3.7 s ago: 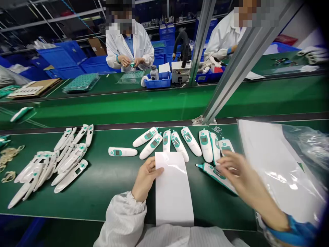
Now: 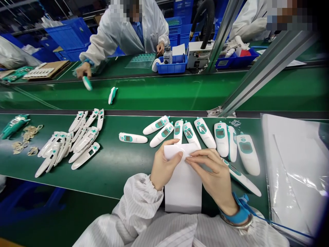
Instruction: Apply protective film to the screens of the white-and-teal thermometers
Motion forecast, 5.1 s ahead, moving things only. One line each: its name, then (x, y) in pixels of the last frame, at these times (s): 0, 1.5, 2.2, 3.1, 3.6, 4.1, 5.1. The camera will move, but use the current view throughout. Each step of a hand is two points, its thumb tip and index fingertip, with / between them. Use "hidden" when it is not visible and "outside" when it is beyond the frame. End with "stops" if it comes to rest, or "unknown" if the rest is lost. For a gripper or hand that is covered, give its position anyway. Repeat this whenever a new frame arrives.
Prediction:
white glossy film backing sheet: (183, 177) (185, 188) stops
white-and-teal thermometer: (113, 95) (137, 75) (149, 112) (144, 111) (146, 112) (149, 114) hidden
small clear protective film: hidden hidden (182, 132) (179, 126) (179, 126) (179, 126) (178, 131)
left hand: (184, 152)/(179, 142) (150, 86)/(146, 81) (184, 125)/(178, 113) (182, 135)/(171, 111) (182, 136)/(172, 112) (178, 131)/(169, 112) (176, 132)/(171, 114)

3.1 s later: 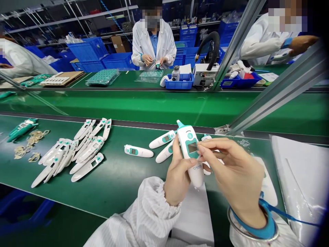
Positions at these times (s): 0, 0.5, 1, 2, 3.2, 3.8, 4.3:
small clear protective film: (195, 149) (195, 149) (195, 149) (196, 155) (203, 158) (199, 157) (199, 157)
left hand: (198, 158)/(184, 130) (199, 159)/(185, 130) (195, 154)/(182, 130) (193, 155)/(186, 134) (200, 161)/(186, 133) (199, 153)/(198, 139) (196, 154)/(196, 141)
right hand: (202, 148)/(202, 148) (202, 149)/(201, 149) (202, 150)/(201, 149) (194, 154)/(196, 131) (208, 155)/(208, 155) (209, 155)/(214, 147) (229, 154)/(230, 153)

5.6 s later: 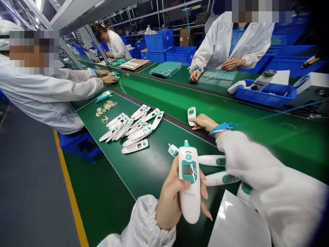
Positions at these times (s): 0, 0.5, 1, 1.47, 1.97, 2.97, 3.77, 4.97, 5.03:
white-and-teal thermometer: (189, 182) (208, 187) (234, 195) (243, 204) (254, 214) (280, 238) outside (292, 240) (292, 241)
white-and-teal thermometer: (192, 116) (184, 141) stops
small clear protective film: (190, 171) (209, 176) (240, 197) (251, 209) (258, 215) outside outside outside outside
left hand: (192, 181)/(194, 161) (214, 181)/(211, 160) (245, 204)/(223, 164) (260, 220)/(226, 166) (274, 231)/(241, 174) outside/(258, 183) outside/(276, 192) (298, 229)/(255, 164) (301, 231)/(255, 164)
right hand: (188, 121)/(189, 122) (219, 141)/(221, 155) outside unknown

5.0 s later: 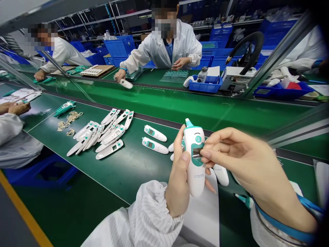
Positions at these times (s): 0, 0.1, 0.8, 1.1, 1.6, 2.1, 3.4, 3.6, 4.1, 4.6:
white glossy film backing sheet: (202, 214) (202, 214) (202, 214) (202, 214) (202, 214) (202, 214) (190, 185) (190, 184) (197, 190) (208, 199)
white-and-teal thermometer: (195, 158) (195, 158) (195, 158) (195, 158) (196, 161) (198, 164) hidden hidden hidden hidden
left hand: (190, 148)/(182, 127) (191, 148)/(182, 127) (200, 153)/(183, 127) (200, 154)/(183, 128) (204, 166)/(182, 129) (200, 166)/(184, 129) unknown
right hand: (201, 148)/(207, 145) (200, 147)/(206, 145) (202, 151)/(208, 148) (204, 151)/(210, 146) (203, 151)/(210, 144) (207, 144)/(214, 140) unknown

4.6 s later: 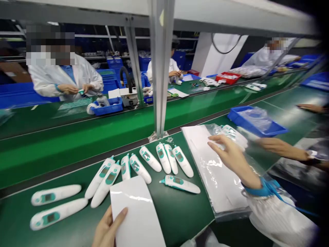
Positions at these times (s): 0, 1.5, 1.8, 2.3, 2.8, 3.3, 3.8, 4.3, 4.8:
white glossy film backing sheet: (136, 216) outside outside (115, 246) (115, 244) (114, 243) (116, 240) (110, 243) (111, 243)
left hand: (129, 203)/(124, 197) (130, 213)/(125, 194) (131, 215)/(132, 211) (129, 212)/(133, 208) (128, 207)/(131, 210) (127, 208)/(129, 211) (122, 217)/(124, 209) (121, 217)/(124, 212) (120, 212)/(124, 219)
right hand: (211, 142)/(210, 139) (132, 214)/(139, 213) (131, 216)/(137, 216) (134, 208)/(136, 210) (137, 207)/(134, 206) (135, 208)/(132, 207) (136, 204)/(139, 203) (126, 212)/(127, 212) (126, 211)/(126, 212)

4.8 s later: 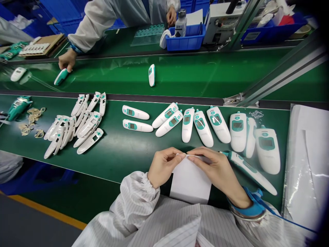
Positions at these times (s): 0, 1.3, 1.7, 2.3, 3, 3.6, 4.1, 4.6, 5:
white-and-teal thermometer: (152, 75) (152, 75) (152, 75) (169, 77) (205, 80) (195, 121) (200, 125) stops
small clear protective film: hidden hidden hidden (241, 129) (237, 108) (205, 122) (201, 122) stops
left hand: (186, 154)/(185, 160) (182, 149)/(184, 157) (181, 146)/(182, 156) unknown
right hand: (190, 157)/(188, 156) (190, 159)/(189, 159) (189, 160)/(187, 160) (245, 128)/(242, 127) (242, 103)/(241, 104) (209, 119)/(209, 120) (205, 119)/(208, 116) stops

